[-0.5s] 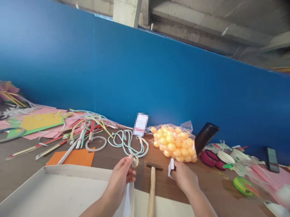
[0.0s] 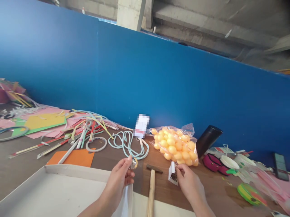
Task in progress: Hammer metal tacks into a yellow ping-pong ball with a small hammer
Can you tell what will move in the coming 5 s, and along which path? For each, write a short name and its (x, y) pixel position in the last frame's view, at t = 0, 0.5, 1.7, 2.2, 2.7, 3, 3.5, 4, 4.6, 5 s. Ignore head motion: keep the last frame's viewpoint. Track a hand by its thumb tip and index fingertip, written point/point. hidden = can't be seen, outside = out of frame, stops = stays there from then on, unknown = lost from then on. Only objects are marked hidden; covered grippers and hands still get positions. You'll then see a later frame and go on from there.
tack-studded yellow ping-pong ball: (134, 163) (135, 164) (140, 169) (143, 174) (144, 175) stops
small metal tack: hidden (179, 163) (149, 176) (147, 176) (147, 177) (147, 177) (147, 177) (147, 178) stops
left hand: (133, 159)/(134, 163) (135, 159)/(135, 163) (137, 163)/(143, 170) (141, 164)/(146, 175) (142, 167)/(146, 175) (141, 166)/(146, 175) (142, 167)/(146, 176) (142, 166)/(147, 177) stops
right hand: (178, 168)/(177, 171) (181, 164)/(179, 161) (150, 175)/(150, 176) (149, 178)/(146, 178) (149, 177)/(148, 179) (149, 177)/(148, 179) (150, 177)/(149, 180) (150, 178)/(149, 182) stops

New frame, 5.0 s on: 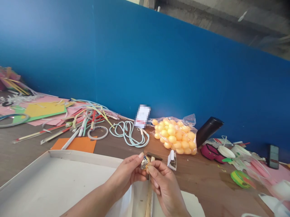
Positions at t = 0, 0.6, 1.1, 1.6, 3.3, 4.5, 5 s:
tack-studded yellow ping-pong ball: (145, 163) (144, 162) (145, 163) (141, 157) (142, 145) stops
small wooden-handled hammer: (150, 189) (150, 189) (150, 189) (152, 177) (157, 163) hidden (157, 164)
left hand: (144, 154)/(149, 164) (143, 155)/(148, 165) (143, 155)/(148, 166) (138, 150)/(143, 155) (139, 141)/(142, 143) (141, 141)/(145, 146) (141, 142)/(144, 146)
right hand: (150, 164)/(150, 168) (148, 165)/(149, 168) (147, 164)/(149, 169) (152, 174)/(155, 165) (157, 169)/(155, 157) unknown

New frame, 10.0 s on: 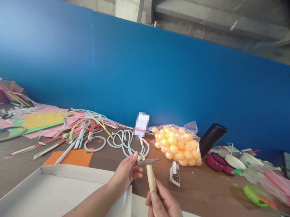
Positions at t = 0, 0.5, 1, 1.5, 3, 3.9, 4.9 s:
small wooden-handled hammer: (152, 184) (156, 183) (152, 184) (154, 184) (148, 187) (149, 186) (145, 189)
right hand: (152, 188)/(148, 175) (154, 186)/(151, 175) (153, 189)/(151, 175) (153, 188)/(151, 175) (143, 190)/(142, 181) (145, 189)/(143, 181) (143, 196)/(143, 182)

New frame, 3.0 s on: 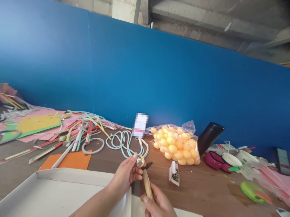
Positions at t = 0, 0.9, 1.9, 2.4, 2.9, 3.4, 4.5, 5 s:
small wooden-handled hammer: (148, 188) (149, 187) (145, 190) (141, 192) stops
right hand: (143, 191)/(142, 182) (145, 190)/(143, 182) (143, 197)/(143, 183) (167, 179)/(164, 173) (178, 173)/(175, 168) (175, 175)/(173, 176) (179, 169)/(178, 171) (178, 169)/(178, 169)

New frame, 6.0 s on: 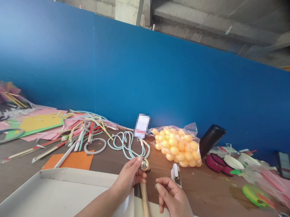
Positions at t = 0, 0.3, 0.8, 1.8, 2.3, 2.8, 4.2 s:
tack-studded yellow ping-pong ball: (145, 165) (145, 164) (145, 165) (145, 166) (145, 166) (146, 167) (148, 171)
left hand: (142, 156)/(146, 163) (142, 157)/(146, 164) (143, 156)/(146, 164) (143, 157)/(146, 164) (143, 158)/(146, 165) (145, 159)/(146, 166) (149, 164)/(150, 169)
right hand: (158, 182)/(156, 183) (158, 184)/(155, 185) (160, 185)/(157, 183) (157, 186)/(156, 186) (157, 185)/(157, 186) (155, 188)/(157, 190) (157, 184)/(153, 186)

